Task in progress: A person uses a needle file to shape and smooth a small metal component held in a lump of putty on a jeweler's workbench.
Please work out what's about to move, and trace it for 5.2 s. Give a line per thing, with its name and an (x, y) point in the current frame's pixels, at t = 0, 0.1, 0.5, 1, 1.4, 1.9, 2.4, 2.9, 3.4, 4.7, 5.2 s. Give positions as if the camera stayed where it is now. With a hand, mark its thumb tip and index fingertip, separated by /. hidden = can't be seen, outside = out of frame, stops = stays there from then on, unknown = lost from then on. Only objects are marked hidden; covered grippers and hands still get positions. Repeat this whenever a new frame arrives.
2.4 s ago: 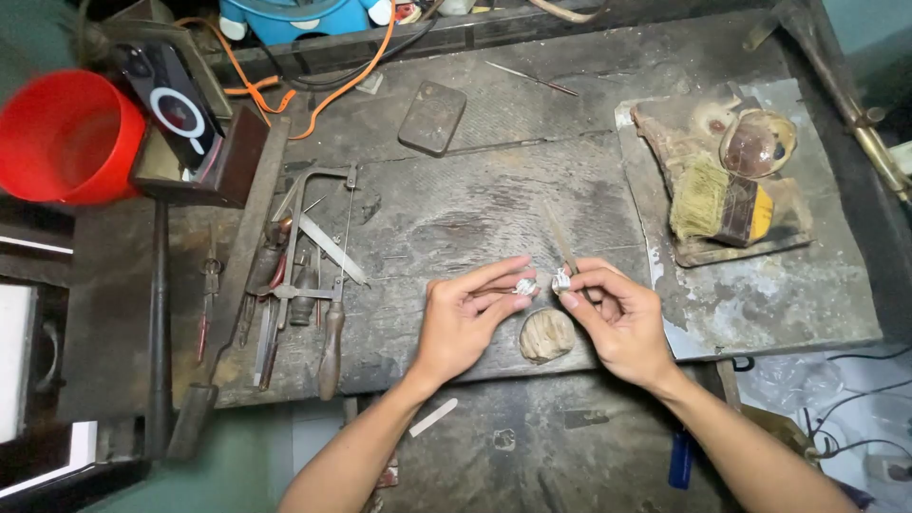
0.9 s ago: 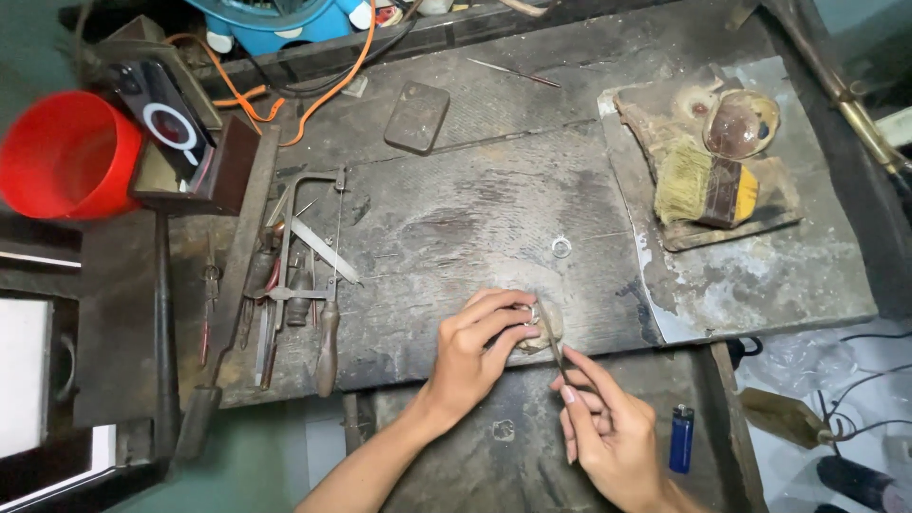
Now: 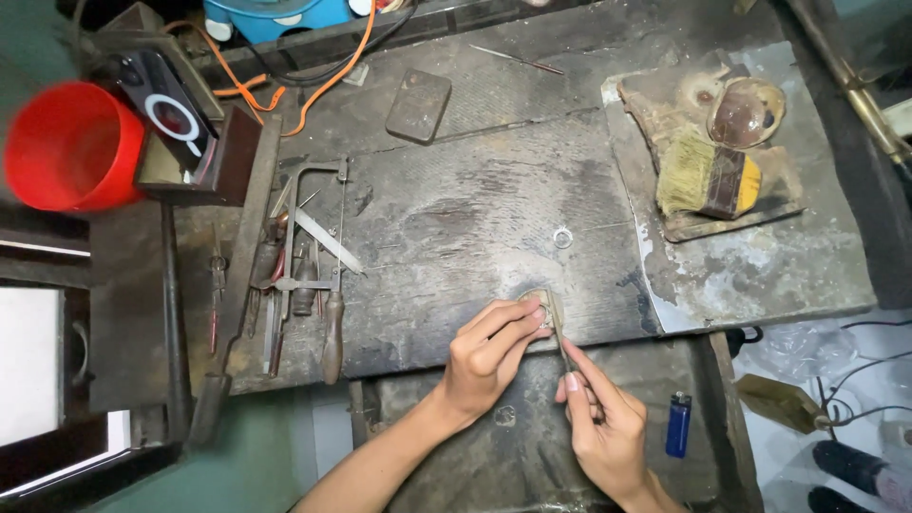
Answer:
flat needle file with red handle: (559, 333) (570, 336) (562, 331) (548, 300) (544, 291) (552, 307) (552, 314) (545, 291) (554, 315) (554, 320) (548, 300)
right hand: (570, 382)/(568, 344) (577, 379)/(578, 342) (574, 378)/(574, 344) (562, 352)/(554, 327) (558, 344)/(552, 321) (560, 362)/(559, 334) (558, 363)/(558, 339) (554, 346)/(551, 323) (565, 366)/(561, 341) (562, 374)/(561, 341) (566, 348)/(558, 314)

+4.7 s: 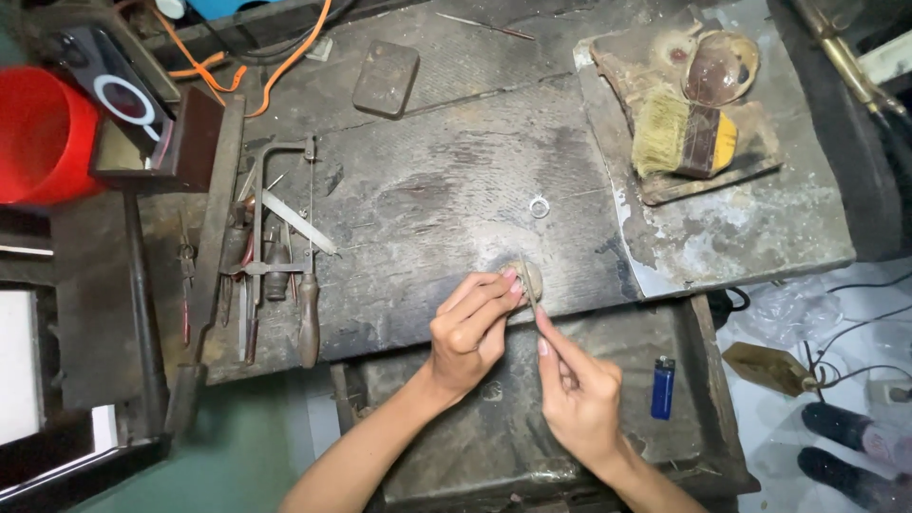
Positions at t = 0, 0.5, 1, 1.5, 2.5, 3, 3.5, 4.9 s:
flat needle file with red handle: (532, 296) (524, 277) (527, 277) (533, 298) (525, 277) (524, 274) (527, 279) (532, 295)
right hand: (541, 351)/(539, 317) (544, 324)/(535, 290) (537, 335)/(535, 301) (547, 351)/(542, 321) (546, 328)/(539, 302) (538, 322)/(532, 296) (542, 332)/(538, 305) (535, 347)/(534, 320)

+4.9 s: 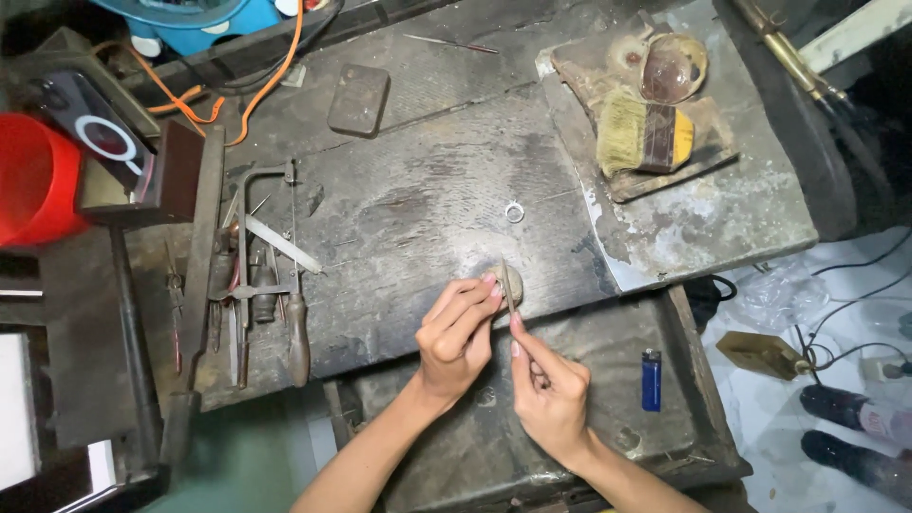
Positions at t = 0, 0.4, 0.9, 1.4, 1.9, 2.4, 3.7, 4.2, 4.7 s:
silver ring: (499, 288) (498, 288) (498, 288) (498, 287) (499, 287) (497, 288) (496, 285) (480, 278) (468, 285)
flat needle file with red handle: (510, 298) (516, 302) (509, 296) (497, 275) (507, 294) (498, 275) (526, 256) (544, 246) (499, 232)
left hand: (493, 301)/(499, 298) (497, 300)/(502, 299) (492, 301)/(500, 298) (491, 300)/(501, 296) (492, 301)/(500, 298) (492, 301)/(500, 296) (494, 292)/(498, 289) (467, 282)/(478, 271) (477, 292)/(472, 278)
right hand: (517, 348)/(514, 322) (524, 355)/(523, 319) (519, 346)/(517, 315) (515, 324)/(509, 295) (525, 346)/(520, 318) (517, 322)/(509, 294) (550, 295)/(545, 269) (568, 268)/(565, 251) (557, 242)/(544, 220)

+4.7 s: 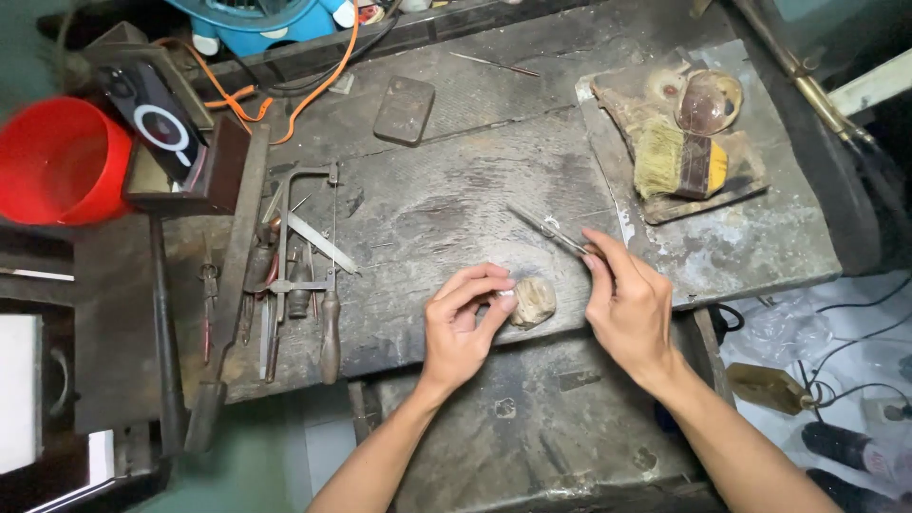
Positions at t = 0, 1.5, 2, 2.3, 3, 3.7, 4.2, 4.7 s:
silver ring: (506, 291) (500, 264) (502, 262) (506, 258) (524, 259) (533, 261) (523, 248) (530, 246)
flat needle file with red handle: (559, 237) (505, 176) stops
thin dark needle file: (496, 64) (496, 64) (496, 64) (472, 68) (513, 189) (547, 262) (548, 247) (547, 248)
left hand: (514, 298)/(511, 284) (500, 268)/(500, 250) (501, 266)/(502, 253) (505, 260)/(506, 250) (520, 260)/(528, 245) (531, 263)/(535, 252) (521, 247)/(531, 235) (538, 260)/(531, 228)
right hand: (593, 255)/(583, 233) (490, 65)/(494, 58) (520, 23)/(512, 30) (500, 68)/(478, 68) (529, 195)/(512, 190) (557, 265)/(542, 260) (561, 251)/(545, 246) (559, 250)/(542, 247)

